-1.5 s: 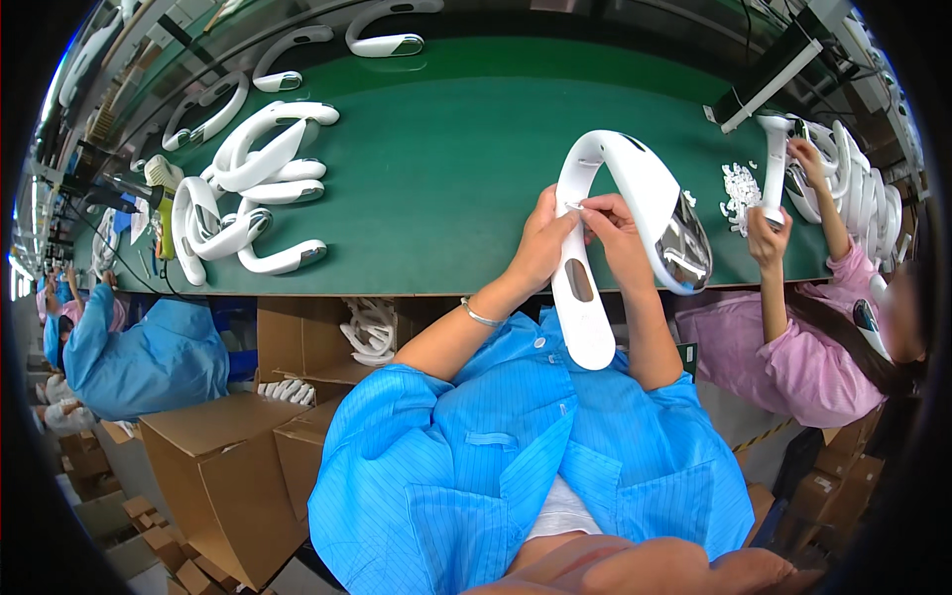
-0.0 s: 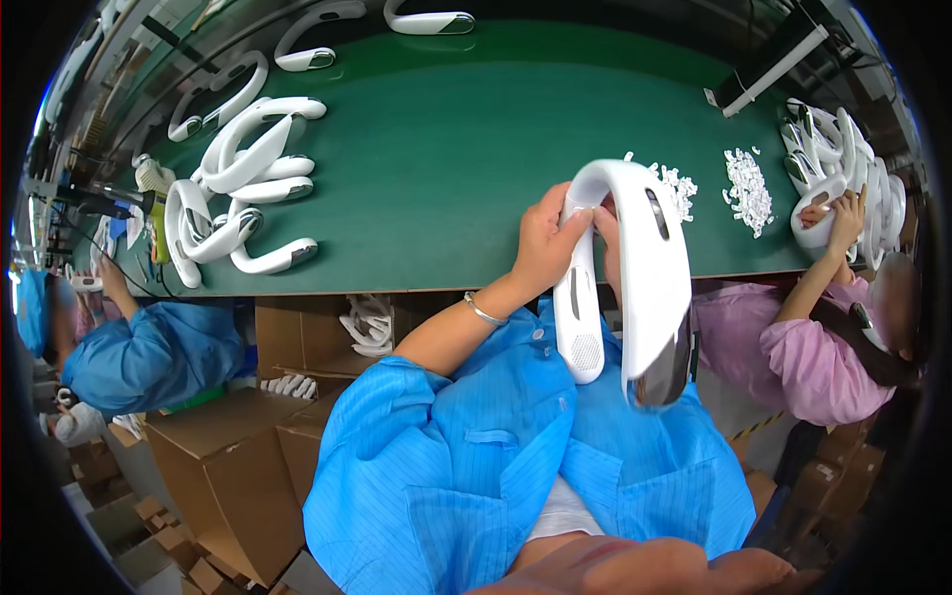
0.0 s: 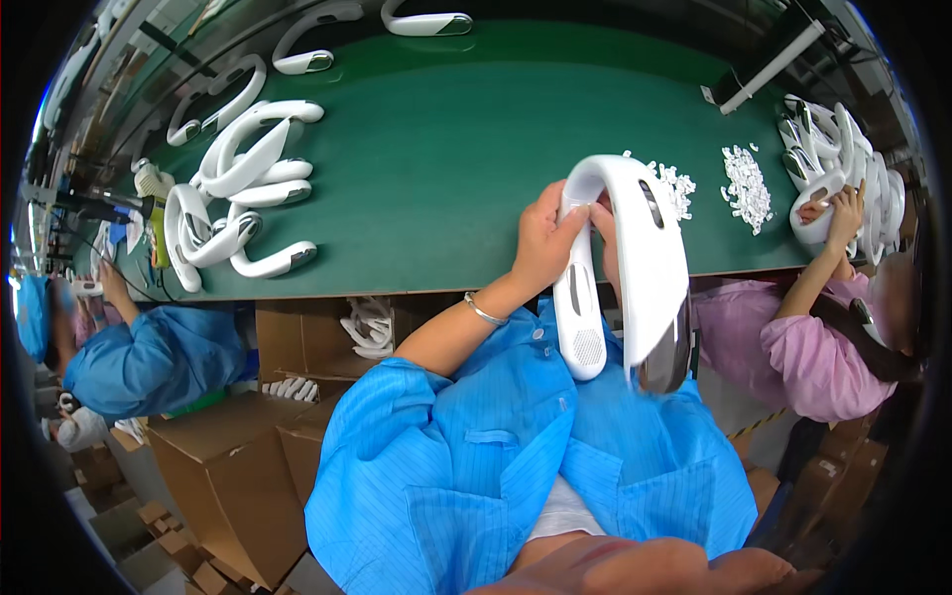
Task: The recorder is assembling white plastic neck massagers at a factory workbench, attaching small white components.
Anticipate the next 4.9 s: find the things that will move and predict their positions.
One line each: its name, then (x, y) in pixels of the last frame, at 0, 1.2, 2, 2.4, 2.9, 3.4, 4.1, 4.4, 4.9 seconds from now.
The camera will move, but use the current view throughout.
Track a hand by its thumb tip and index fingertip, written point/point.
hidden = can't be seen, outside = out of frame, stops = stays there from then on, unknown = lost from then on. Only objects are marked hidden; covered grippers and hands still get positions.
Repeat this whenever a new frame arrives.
white neck massager: (625, 181) (734, 106) (725, 126) (736, 139) stops
white neck massager: (286, 45) (286, 45) (286, 45) (355, 19) (425, 33) (378, 29) (558, 113) (586, 123) (616, 123)
white neck massager: (396, 16) (396, 16) (396, 16) (396, 16) outside (442, 66) (378, 131) stops
left hand: (584, 214)/(584, 190) (581, 137)/(572, 107) (442, 14)/outside (364, 44)/(363, 53) (412, 83)/(422, 78) (410, 95)/(428, 91) (553, 174)/(553, 162) (555, 180)/(550, 162) (575, 190)/(568, 176)
right hand: (612, 227)/(603, 195) (720, 197)/(717, 192) (740, 185)/(753, 192) (699, 131)/(702, 112) (563, 38)/(560, 15) (436, 173)/(438, 170) (653, 170)/(643, 162) (650, 167)/(645, 163) (638, 175)/(630, 167)

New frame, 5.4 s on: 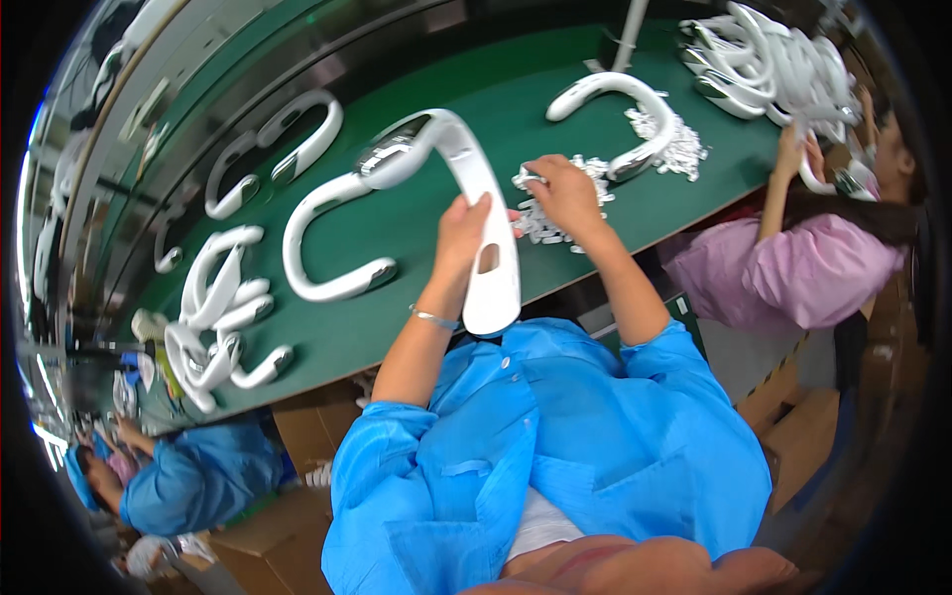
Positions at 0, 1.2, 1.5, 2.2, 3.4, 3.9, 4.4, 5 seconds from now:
white neck massager: (458, 149) (651, 80) (631, 78) (631, 78) hidden hidden hidden hidden
white neck massager: (296, 238) (296, 238) (288, 246) (414, 187) (416, 140) (433, 172) (475, 141) (484, 177)
left hand: (487, 193)/(495, 198) (313, 242)/(279, 240) (298, 263)/(290, 275) (431, 194)/(441, 192) (432, 178)/(429, 167) (470, 205)/(463, 189) (496, 215)/(489, 194) (491, 224)/(494, 204)
right hand: (531, 180)/(534, 166) (705, 109)/(698, 130) (696, 122)/(702, 117) (544, 170)/(541, 166) (562, 185)/(553, 174) (509, 217)/(502, 209) (504, 205)/(501, 198) (509, 208)/(495, 170)

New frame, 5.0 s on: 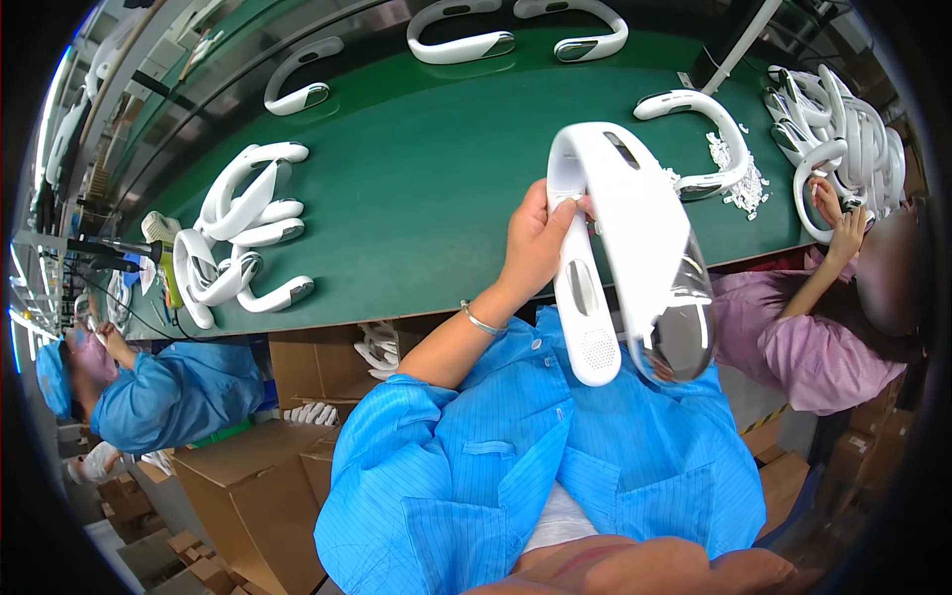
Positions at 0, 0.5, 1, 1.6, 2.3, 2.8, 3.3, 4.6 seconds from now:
white neck massager: (598, 156) (638, 220) (611, 159) (757, 102) (752, 118) (743, 102) stops
white neck massager: (614, 30) (614, 30) (614, 30) (614, 30) (734, 47) (690, 4) outside (424, 97)
white neck massager: (416, 34) (416, 34) (416, 34) (416, 34) (416, 34) (416, 34) (659, 21) (521, 200)
left hand: (573, 204)/(577, 185) (594, 231)/(594, 198) (590, 170)/(593, 151) (617, 33)/(603, 17) (643, 62)/(635, 48) (606, 30)/(602, 13) (586, 25)/(571, 13) (388, 91)/(383, 86)
right hand: (592, 193)/(586, 152) (601, 210)/(603, 167) (602, 215)/(608, 171) (749, 148)/(755, 143) (756, 148)/(754, 149) (773, 190)/(775, 180) (758, 174)/(755, 166) (722, 212)/(713, 203)

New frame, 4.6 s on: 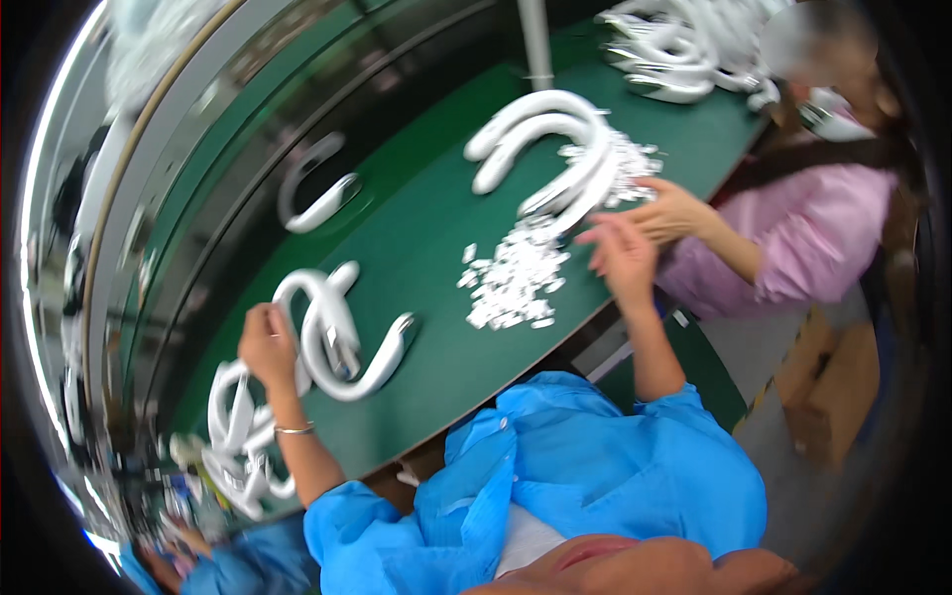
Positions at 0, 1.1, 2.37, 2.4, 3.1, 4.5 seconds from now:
white neck massager: (290, 196) (322, 144) (373, 336) (373, 331) (357, 309) (496, 262)
left hand: (274, 309)/(270, 305) (328, 192)/(318, 178) (363, 346)/(346, 330) (356, 340)/(334, 328) (347, 334)/(328, 315) (505, 353)/(500, 306)
right hand: (603, 228)/(590, 224) (537, 284)/(534, 263) (559, 238)/(552, 232) (560, 238)/(553, 230) (570, 234)/(559, 230) (510, 326)/(505, 322)

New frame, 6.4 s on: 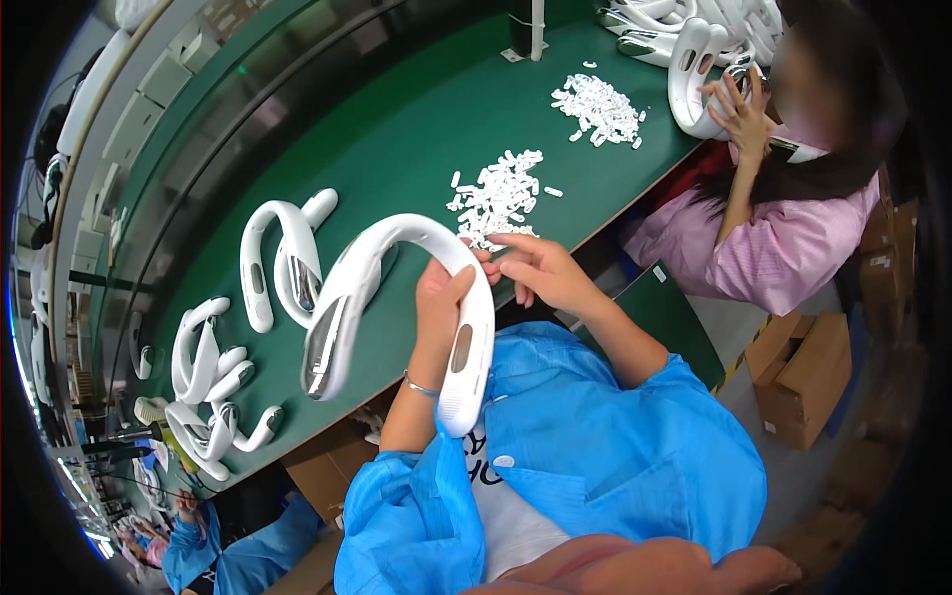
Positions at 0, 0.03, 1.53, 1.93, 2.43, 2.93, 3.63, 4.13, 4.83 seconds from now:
white neck massager: (409, 231) (404, 236) (590, 83) (606, 27) (606, 52) (628, 4) (622, 28) (625, 28) (589, 42)
left hand: (473, 270)/(467, 244) (468, 271)/(463, 245) (385, 266)/(382, 250) (346, 309)/(346, 296) (350, 313)/(348, 300) stops
right hand: (504, 268)/(490, 241) (505, 271)/(490, 246) (604, 164)/(585, 173) (626, 71)/(614, 90) (633, 71)/(631, 99) (632, 54)/(638, 59) (642, 76)/(637, 89) (651, 68)/(645, 89) (630, 78)/(631, 71)

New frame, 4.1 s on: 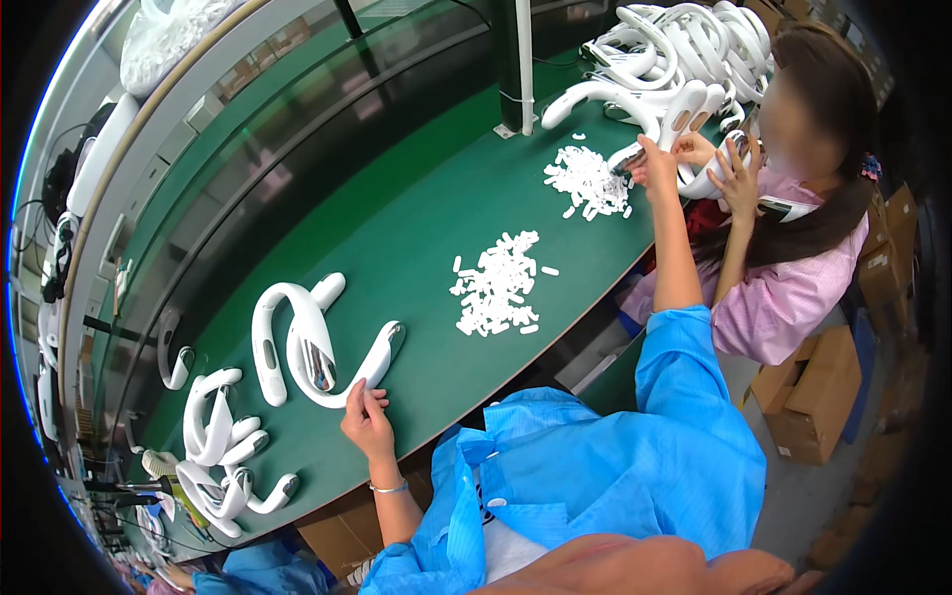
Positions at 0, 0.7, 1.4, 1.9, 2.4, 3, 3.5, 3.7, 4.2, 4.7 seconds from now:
white neck massager: (284, 295) (284, 295) (295, 284) (231, 304) (351, 284) (384, 281) (386, 296) (431, 340) (426, 425) (437, 394)
white neck massager: (613, 95) (580, 114) (591, 125) stops
small white plastic cap: hidden hidden hidden (486, 240) (491, 239) (457, 269) (451, 269) (445, 300) (454, 395) (495, 375)
right hand: (640, 134)/(635, 155) (620, 149)/(621, 139) (492, 258)/(484, 257) (482, 228)/(477, 227) (492, 229)/(483, 228) (468, 261)/(458, 260) (457, 273)/(451, 270) (451, 303)/(447, 304) (464, 392)/(462, 393) (503, 373)/(499, 373)

